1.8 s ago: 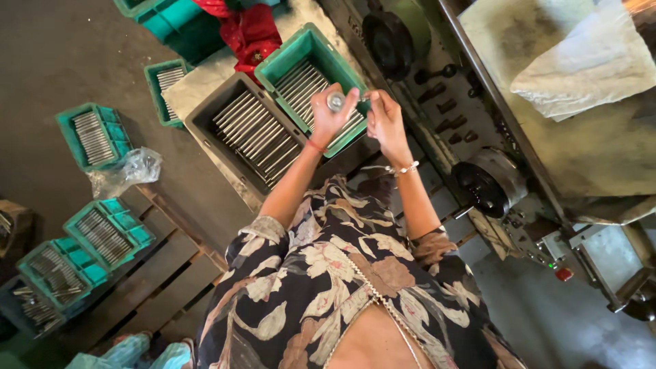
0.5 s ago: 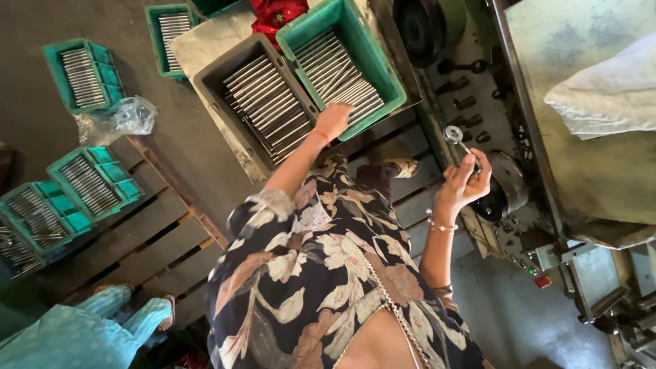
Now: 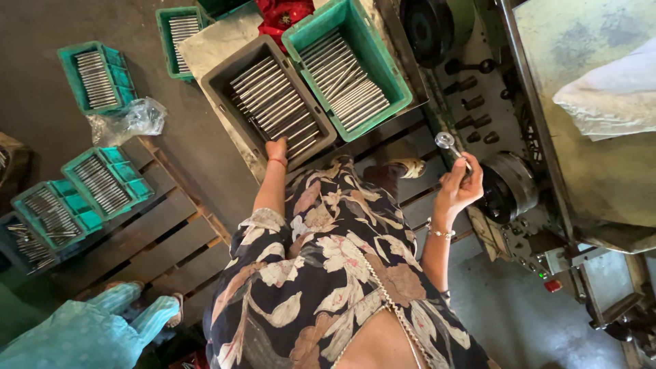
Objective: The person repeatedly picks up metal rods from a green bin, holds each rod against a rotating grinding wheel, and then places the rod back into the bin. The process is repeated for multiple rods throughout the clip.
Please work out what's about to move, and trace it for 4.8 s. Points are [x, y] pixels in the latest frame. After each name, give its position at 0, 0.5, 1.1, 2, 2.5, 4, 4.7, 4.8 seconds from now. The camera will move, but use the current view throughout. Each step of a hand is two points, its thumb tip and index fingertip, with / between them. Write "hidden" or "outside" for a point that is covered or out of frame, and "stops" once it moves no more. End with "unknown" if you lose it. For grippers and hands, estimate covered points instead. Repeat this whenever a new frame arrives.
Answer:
steel ring clamp with screw handle: [448, 144] [442, 141] [472, 113] [488, 136] [600, 108] outside outside outside
steel rod: [292, 133] [297, 126] [423, 107] [470, 136] [537, 126] outside outside outside
left hand: [290, 124]/[285, 126] [298, 118]/[292, 124] [431, 110]/[424, 115] [493, 155]/[495, 135] [598, 124]/[583, 121] outside outside outside
right hand: [461, 159]/[463, 155] [453, 155]/[456, 148] [489, 134]/[485, 124] [502, 141]/[485, 154] [582, 144]/[585, 145] outside outside outside

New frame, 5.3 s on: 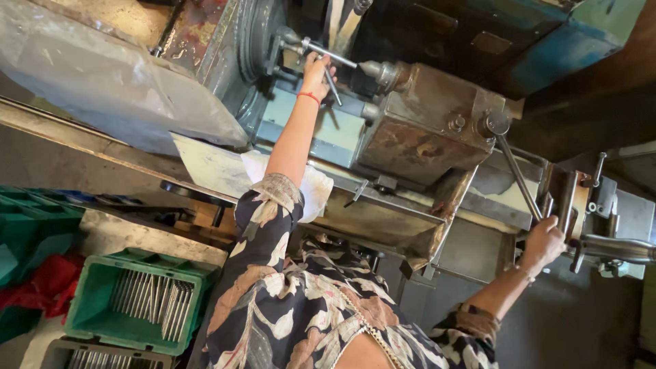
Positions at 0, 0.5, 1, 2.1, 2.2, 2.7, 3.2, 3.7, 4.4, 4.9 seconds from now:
steel ring clamp with screw handle: [319, 58] [293, 52] [291, 52] [284, 55] [284, 55] [284, 55] hidden hidden hidden hidden
steel ring clamp with screw handle: [305, 43] [309, 47] [306, 44] [302, 52] [295, 43] [227, 199] [128, 307] [102, 362] outside [112, 357]
steel rod: [330, 82] [315, 64] [317, 60] [322, 61] [307, 71] [307, 71] hidden hidden hidden hidden
steel rod: [330, 54] [329, 62] [331, 53] [327, 63] [327, 71] [225, 206] [131, 306] [102, 362] outside [110, 367]
left hand: [333, 41]/[326, 35] [321, 40]/[305, 37] [320, 32]/[309, 29] [315, 25]/[313, 35] [324, 42]/[320, 55] [249, 195]/[240, 206] [148, 280]/[149, 297] [123, 333]/[116, 348] [111, 338]/[112, 358] [100, 330]/[122, 325]
right hand: [560, 207]/[548, 222] [579, 199]/[567, 213] [563, 212]/[548, 221] [501, 271]/[488, 277] [447, 277]/[442, 284] [442, 288]/[433, 294] [174, 295]/[174, 296] [133, 324]/[134, 328] [112, 350]/[111, 350] [99, 344]/[101, 334]

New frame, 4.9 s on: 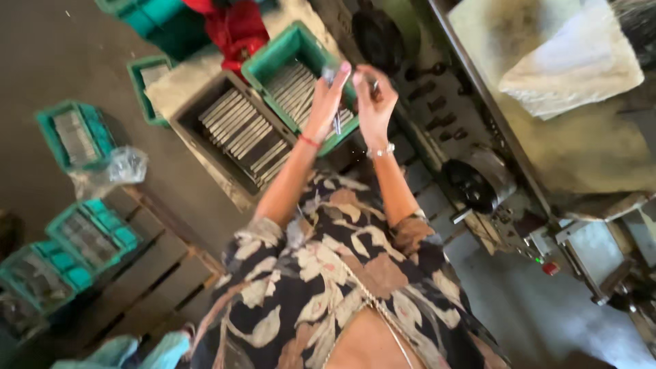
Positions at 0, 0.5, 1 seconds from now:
steel ring clamp with screw handle: [372, 86] [412, 110] [406, 148]
steel rod: [333, 103] [333, 125] hidden
left hand: [349, 64]/[355, 77] [324, 133]/[331, 124] [274, 155]/[268, 150]
right hand: [359, 70]/[361, 63] [429, 123]/[432, 118] [419, 159]/[421, 154]

